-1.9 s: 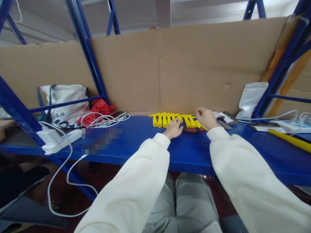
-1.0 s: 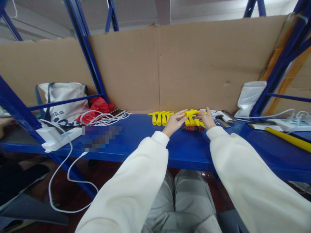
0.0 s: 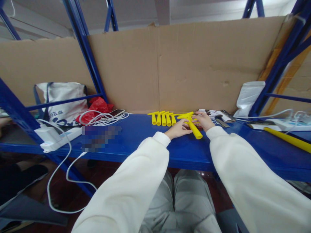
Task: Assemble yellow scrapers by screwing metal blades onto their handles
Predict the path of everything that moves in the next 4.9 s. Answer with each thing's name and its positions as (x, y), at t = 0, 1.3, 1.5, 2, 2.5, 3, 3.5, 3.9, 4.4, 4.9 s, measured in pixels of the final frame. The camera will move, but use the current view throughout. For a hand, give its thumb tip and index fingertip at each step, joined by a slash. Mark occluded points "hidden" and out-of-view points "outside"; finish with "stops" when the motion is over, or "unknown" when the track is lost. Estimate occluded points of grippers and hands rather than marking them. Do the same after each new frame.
yellow scraper handle: (192, 126) (183, 118) (183, 118) (182, 119) (182, 119) (183, 121) (183, 121) (184, 120) (187, 123) (187, 123)
metal scraper blade: hidden hidden hidden hidden hidden (186, 113) (188, 116) (189, 116) (194, 117) (195, 118)
left hand: (192, 132)/(190, 122) (180, 125)/(185, 117) (179, 124)/(183, 117) (179, 124)/(182, 119) (180, 124)/(182, 120) (180, 125)/(184, 121) (180, 125)/(184, 121) (181, 124)/(185, 120) (185, 126)/(190, 123) (185, 127)/(190, 120)
right hand: (192, 116)/(195, 112) (188, 115)/(188, 113) (185, 116)/(186, 114) (217, 118)/(219, 117) (224, 118)/(223, 118) (194, 113)/(195, 116) (192, 119)/(194, 122) (191, 118)/(193, 120) (190, 116)/(193, 121) (190, 118)/(195, 121)

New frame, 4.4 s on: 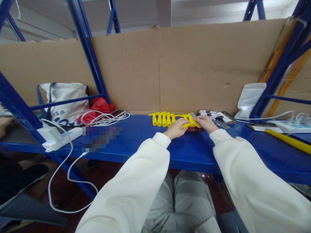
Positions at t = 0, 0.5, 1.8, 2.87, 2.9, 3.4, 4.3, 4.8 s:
metal scraper blade: (194, 118) (196, 119) (188, 117) stops
left hand: (186, 127)/(191, 124) (186, 128)/(191, 121) (181, 124)/(186, 118) stops
right hand: (191, 118)/(194, 122) (191, 119)/(196, 122) (208, 120)/(204, 119) (209, 126)/(210, 125) (208, 126)/(209, 125) unknown

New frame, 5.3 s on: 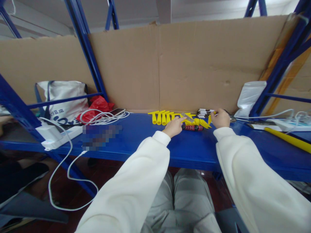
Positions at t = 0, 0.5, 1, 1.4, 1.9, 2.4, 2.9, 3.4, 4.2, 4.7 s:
yellow blade clamp plate: (210, 119) (211, 120) (214, 119) (215, 118) (215, 115) (209, 108) (194, 117) (190, 119) stops
right hand: (212, 113)/(212, 114) (211, 113)/(211, 115) (213, 117)/(215, 114) (213, 121)/(216, 114) (213, 117)/(217, 112) (207, 109)/(206, 107) (192, 113)/(196, 118) (186, 117)/(190, 119) (199, 116)/(200, 114) (217, 123)/(213, 120)

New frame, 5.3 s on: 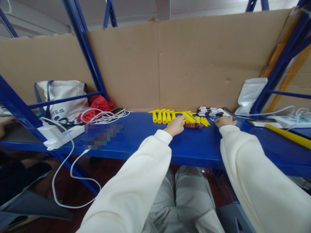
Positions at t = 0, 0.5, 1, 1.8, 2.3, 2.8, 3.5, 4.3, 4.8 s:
yellow blade clamp plate: (190, 117) (191, 118) (194, 122) (195, 124) (191, 118) (190, 118) stops
left hand: (182, 123)/(186, 118) (184, 124)/(187, 120) (187, 127)/(191, 125) (186, 127)/(192, 124) (183, 123)/(188, 119) (183, 123)/(188, 115) (181, 123)/(184, 115) (181, 125)/(184, 119) (180, 125)/(184, 119)
right hand: (215, 121)/(214, 122) (207, 119)/(206, 120) (192, 117)/(193, 118) (192, 116)/(194, 114) (189, 118)/(191, 120) (187, 119)/(192, 122) (187, 118)/(187, 121) unknown

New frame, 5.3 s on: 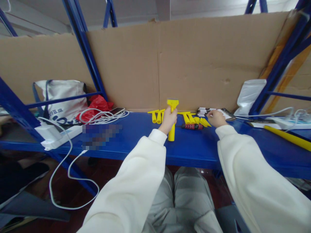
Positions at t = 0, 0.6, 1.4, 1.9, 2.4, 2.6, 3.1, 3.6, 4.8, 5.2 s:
yellow scraper handle: (172, 120) (176, 133) (176, 132) (176, 133) (176, 132) stops
yellow blade clamp plate: (173, 104) (182, 117) (183, 116) (183, 116) (181, 115) (181, 115) (180, 114) (180, 115) (176, 114) (175, 114)
left hand: (177, 111)/(178, 109) (185, 125)/(185, 124) (187, 123)/(186, 121) (186, 123)/(186, 121) (185, 122)/(184, 120) (185, 121)/(185, 119) (184, 122)/(184, 119) (185, 122)/(184, 120) (180, 120)/(180, 117) (179, 120)/(179, 117)
right hand: (207, 116)/(206, 116) (187, 121)/(188, 122) (189, 117)/(190, 118) (188, 118)/(190, 119) (187, 118)/(188, 119) (188, 118)/(186, 119) (189, 119)/(186, 119) (188, 122)/(184, 120) (191, 130)/(191, 127) (193, 130)/(198, 129)

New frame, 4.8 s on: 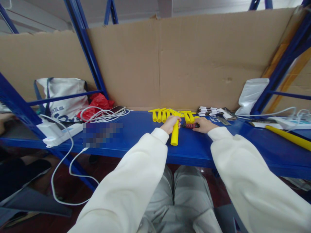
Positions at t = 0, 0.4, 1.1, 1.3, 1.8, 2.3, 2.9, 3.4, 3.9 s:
red and black screwdriver: (193, 126) (193, 126) (194, 116) (201, 114) (208, 109) (208, 109) (208, 109) (205, 108) (204, 106)
right hand: (191, 129)/(191, 127) (193, 129)/(198, 128) (196, 108)/(201, 116) (204, 101)/(207, 111) (218, 97)/(213, 104) (220, 98)/(213, 103) (218, 98)/(213, 103) (214, 98)/(212, 102) (215, 99)/(217, 105)

